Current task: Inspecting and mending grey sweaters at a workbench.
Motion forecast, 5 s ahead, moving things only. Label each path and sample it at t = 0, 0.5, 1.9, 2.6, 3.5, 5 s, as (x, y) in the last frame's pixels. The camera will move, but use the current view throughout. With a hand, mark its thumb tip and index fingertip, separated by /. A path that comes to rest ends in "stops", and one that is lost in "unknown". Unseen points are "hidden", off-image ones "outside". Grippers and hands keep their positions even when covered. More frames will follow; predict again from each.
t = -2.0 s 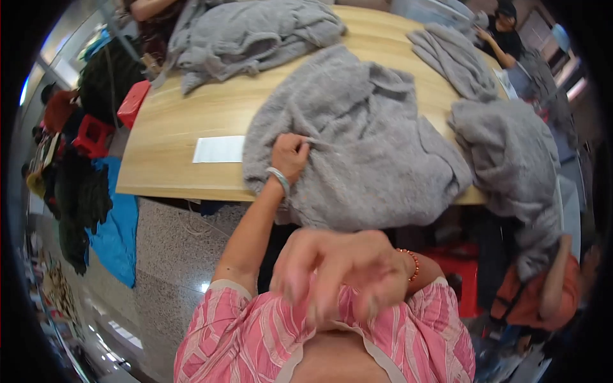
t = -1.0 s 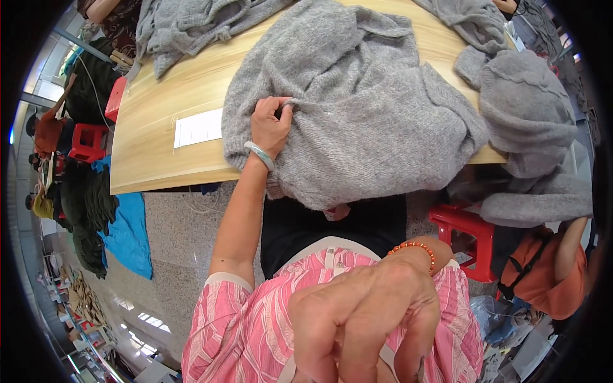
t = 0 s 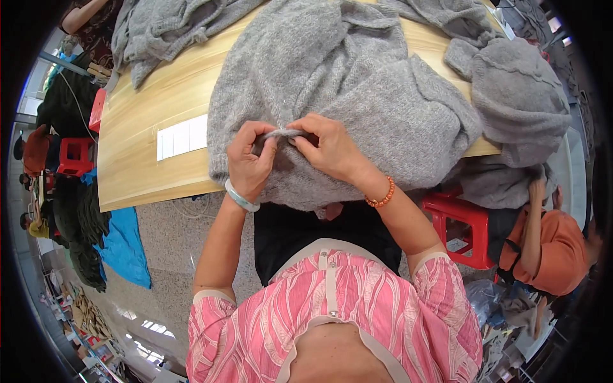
left hand: (273, 140)/(272, 133) (275, 159)/(274, 148) (272, 145)/(281, 145) (270, 148)/(280, 147) (277, 144)/(280, 143) (274, 141)/(280, 140)
right hand: (300, 138)/(292, 125) (300, 153)/(293, 142) (292, 141)/(291, 147) (299, 149)/(287, 141) (295, 149)/(291, 140) (296, 144)/(289, 136)

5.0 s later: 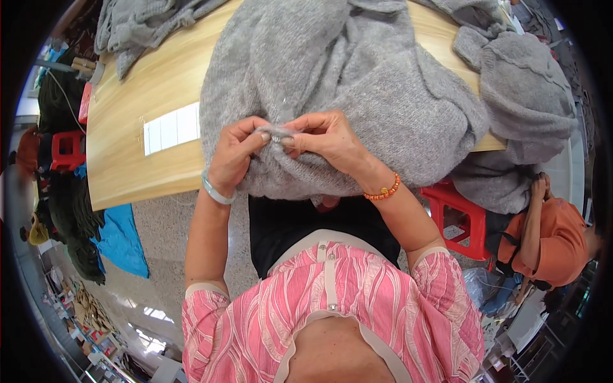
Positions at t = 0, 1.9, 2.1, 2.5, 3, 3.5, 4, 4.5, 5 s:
grey knit sweater: (335, 88) (336, 87) (334, 92) (335, 92) (337, 92) (343, 92) (341, 95) (342, 93) (339, 101)
left hand: (266, 136)/(273, 134) (273, 147)/(270, 139) (273, 150)/(270, 139) (275, 149)/(271, 138) (270, 147)/(262, 141) (264, 140)/(261, 135) (270, 143)/(264, 139) (273, 144)/(267, 141) (267, 142)/(260, 138)
right hand: (290, 139)/(282, 130) (287, 144)/(287, 142) (288, 148)/(289, 141) (291, 147)/(291, 139) (283, 144)/(283, 144) (276, 140)/(275, 143) (283, 140)/(285, 140) (287, 143)/(287, 141) outside

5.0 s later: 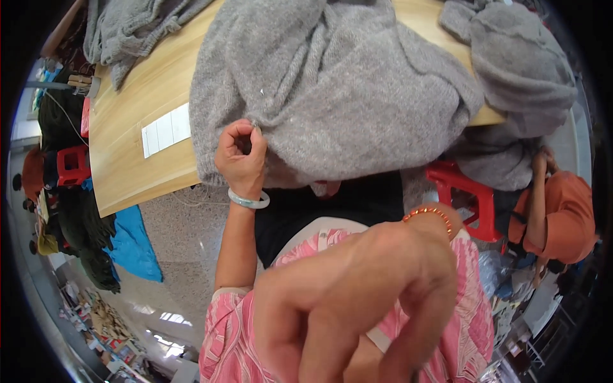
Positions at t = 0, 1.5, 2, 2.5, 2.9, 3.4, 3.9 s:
right hand: outside/(333, 379) (278, 113)/(269, 107) (272, 128)/(272, 123) (272, 130)/(274, 124) (273, 127)/(275, 121) (271, 119)/(274, 117) (266, 117)/(267, 113)

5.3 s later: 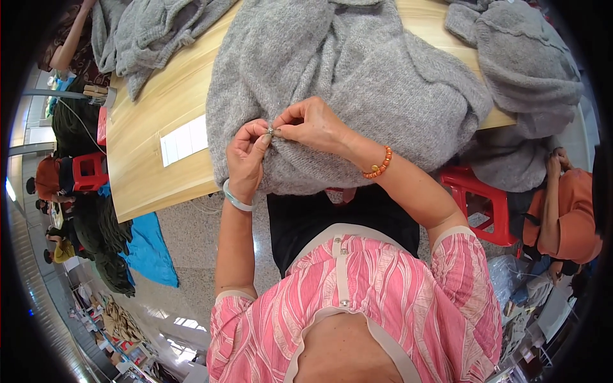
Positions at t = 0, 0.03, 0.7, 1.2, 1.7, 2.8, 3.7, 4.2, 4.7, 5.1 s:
left hand: (269, 136)/(266, 131) (268, 137)/(266, 131) (266, 136)/(266, 130) (269, 135)/(270, 131) (272, 151)/(271, 140) (313, 131)/(306, 106) (311, 141)/(306, 134) (309, 140)/(302, 135) (290, 127)/(287, 116) (277, 114)/(276, 110)
right hand: (279, 131)/(278, 130) (279, 131)/(277, 130) (282, 131)/(279, 127) (284, 131)/(281, 126) (293, 123)/(294, 117) (328, 113)/(310, 98) (319, 133)/(320, 128) (318, 137)/(311, 131) (315, 131)/(312, 124) (308, 136)/(304, 128)

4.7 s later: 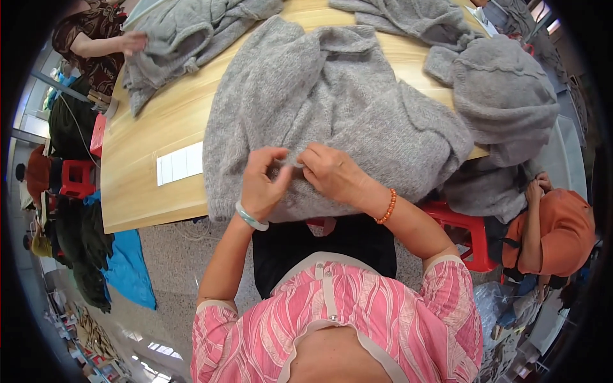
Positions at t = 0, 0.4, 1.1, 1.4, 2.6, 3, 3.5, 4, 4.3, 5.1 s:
grey knit sweater: (328, 123) (321, 124) (337, 120) (343, 120) (344, 119) (336, 118) (328, 123) (331, 128) stops
left hand: (284, 165)/(282, 155) (273, 152)/(272, 147) (283, 152)/(281, 149) (285, 152)/(286, 153) (287, 166)/(290, 155) (293, 168)/(292, 158) (296, 165)/(297, 161) (295, 163)/(295, 161) stops

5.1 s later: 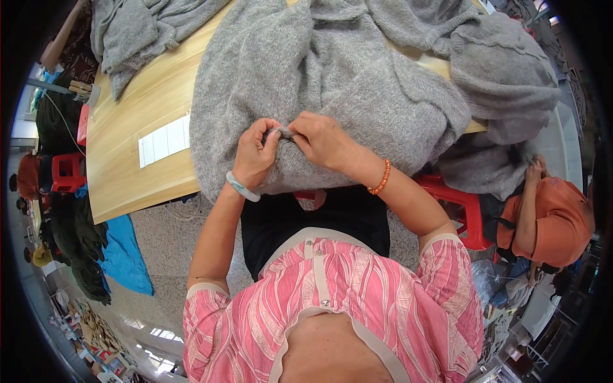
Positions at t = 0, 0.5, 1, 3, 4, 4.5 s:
right hand: (296, 136)/(294, 130) (295, 136)/(291, 130) (296, 138)/(292, 134) (295, 138)/(302, 141) stops

